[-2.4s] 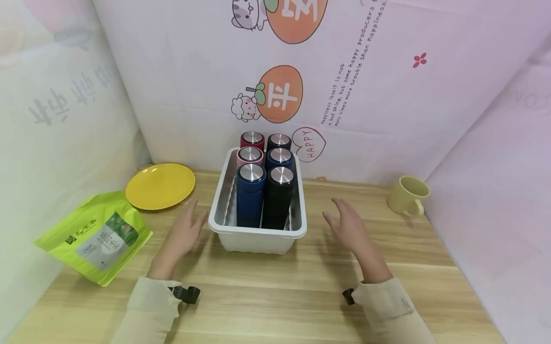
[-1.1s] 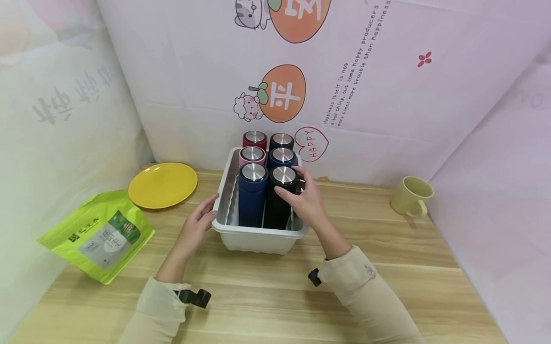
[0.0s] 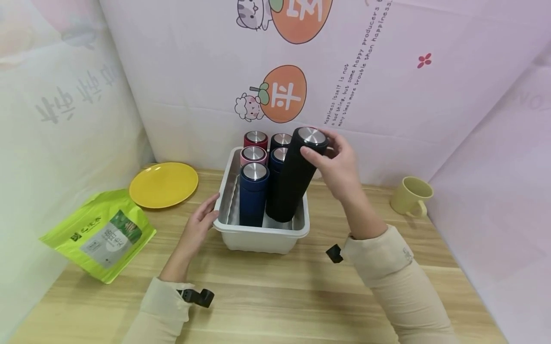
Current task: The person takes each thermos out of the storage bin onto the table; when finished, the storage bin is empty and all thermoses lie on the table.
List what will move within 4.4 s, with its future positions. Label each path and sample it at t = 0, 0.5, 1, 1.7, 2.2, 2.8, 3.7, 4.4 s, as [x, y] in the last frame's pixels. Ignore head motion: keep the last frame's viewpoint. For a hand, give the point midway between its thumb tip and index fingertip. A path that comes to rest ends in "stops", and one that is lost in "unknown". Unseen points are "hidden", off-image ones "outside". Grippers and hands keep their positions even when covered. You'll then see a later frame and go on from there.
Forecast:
black thermos: [294, 176] [330, 150] [369, 154] [386, 171] [388, 179] [390, 181] [396, 180] [396, 180]
right hand: [315, 140] [358, 109] [394, 116] [410, 141] [412, 152] [414, 155] [390, 129] [319, 143]

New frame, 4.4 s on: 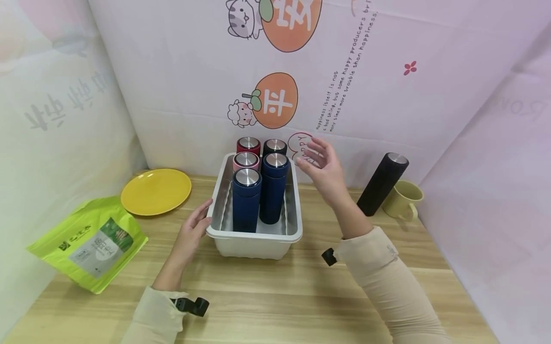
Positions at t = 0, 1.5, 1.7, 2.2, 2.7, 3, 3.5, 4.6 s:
blue thermos: [246, 201] [246, 201] [245, 201] [252, 193] [267, 182] [282, 171] [320, 165] [350, 179]
right hand: [310, 148] [253, 180] [252, 180] [260, 164] [277, 146] [300, 130] [342, 120] [371, 149]

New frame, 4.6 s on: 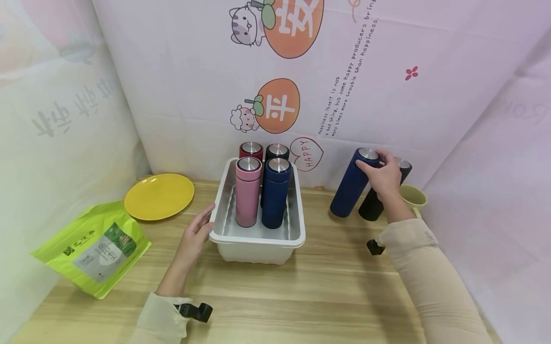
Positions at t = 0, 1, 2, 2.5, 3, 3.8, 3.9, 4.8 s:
blue thermos: [275, 193] [275, 193] [275, 193] [275, 193] [275, 193] [275, 193] [275, 193] [282, 183]
right hand: [374, 154] [377, 159] [362, 135] [315, 144] [290, 159] [281, 168] [281, 168] [292, 152]

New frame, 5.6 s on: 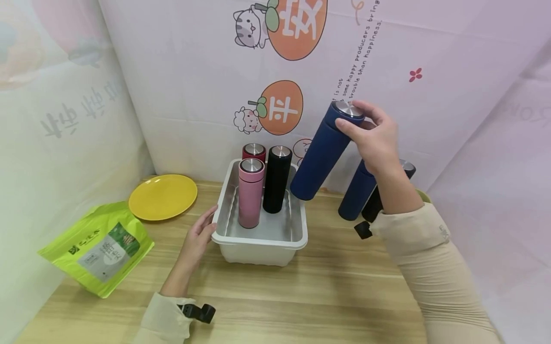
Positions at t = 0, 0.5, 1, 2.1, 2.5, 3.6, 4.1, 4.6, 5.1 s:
blue thermos: [325, 151] [338, 163] [333, 175] [331, 185] [330, 186] [332, 180] stops
right hand: [350, 111] [360, 126] [351, 145] [345, 158] [345, 159] [338, 144] [288, 152] [263, 166] [257, 170]

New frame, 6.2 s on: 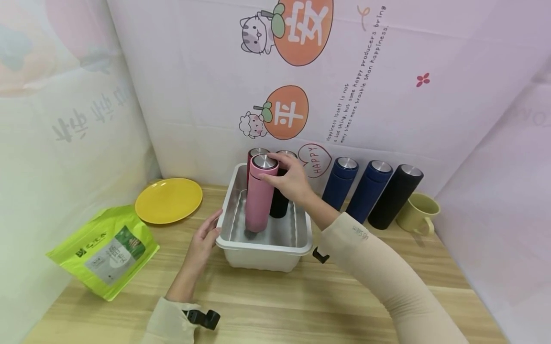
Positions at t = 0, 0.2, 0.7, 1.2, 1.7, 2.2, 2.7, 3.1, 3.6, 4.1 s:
pink thermos: [260, 194] [268, 188] [299, 172] [345, 166] [375, 178] [397, 198] [406, 216] [409, 220] [408, 219] [415, 212]
right hand: [269, 165] [279, 158] [318, 136] [371, 127] [406, 142] [425, 168] [432, 189] [434, 194] [433, 194] [439, 185]

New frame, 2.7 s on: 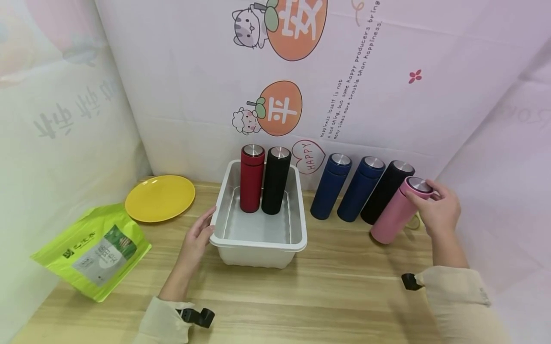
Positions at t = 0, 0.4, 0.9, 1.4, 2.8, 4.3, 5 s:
pink thermos: [399, 211] [405, 215] [405, 214] [415, 205] stops
black thermos: [275, 181] [275, 181] [275, 181] [275, 181] [275, 181] [282, 178] [299, 163]
right hand: [424, 185] [425, 190] [425, 189] [430, 181] [298, 154] [287, 149] [309, 129]

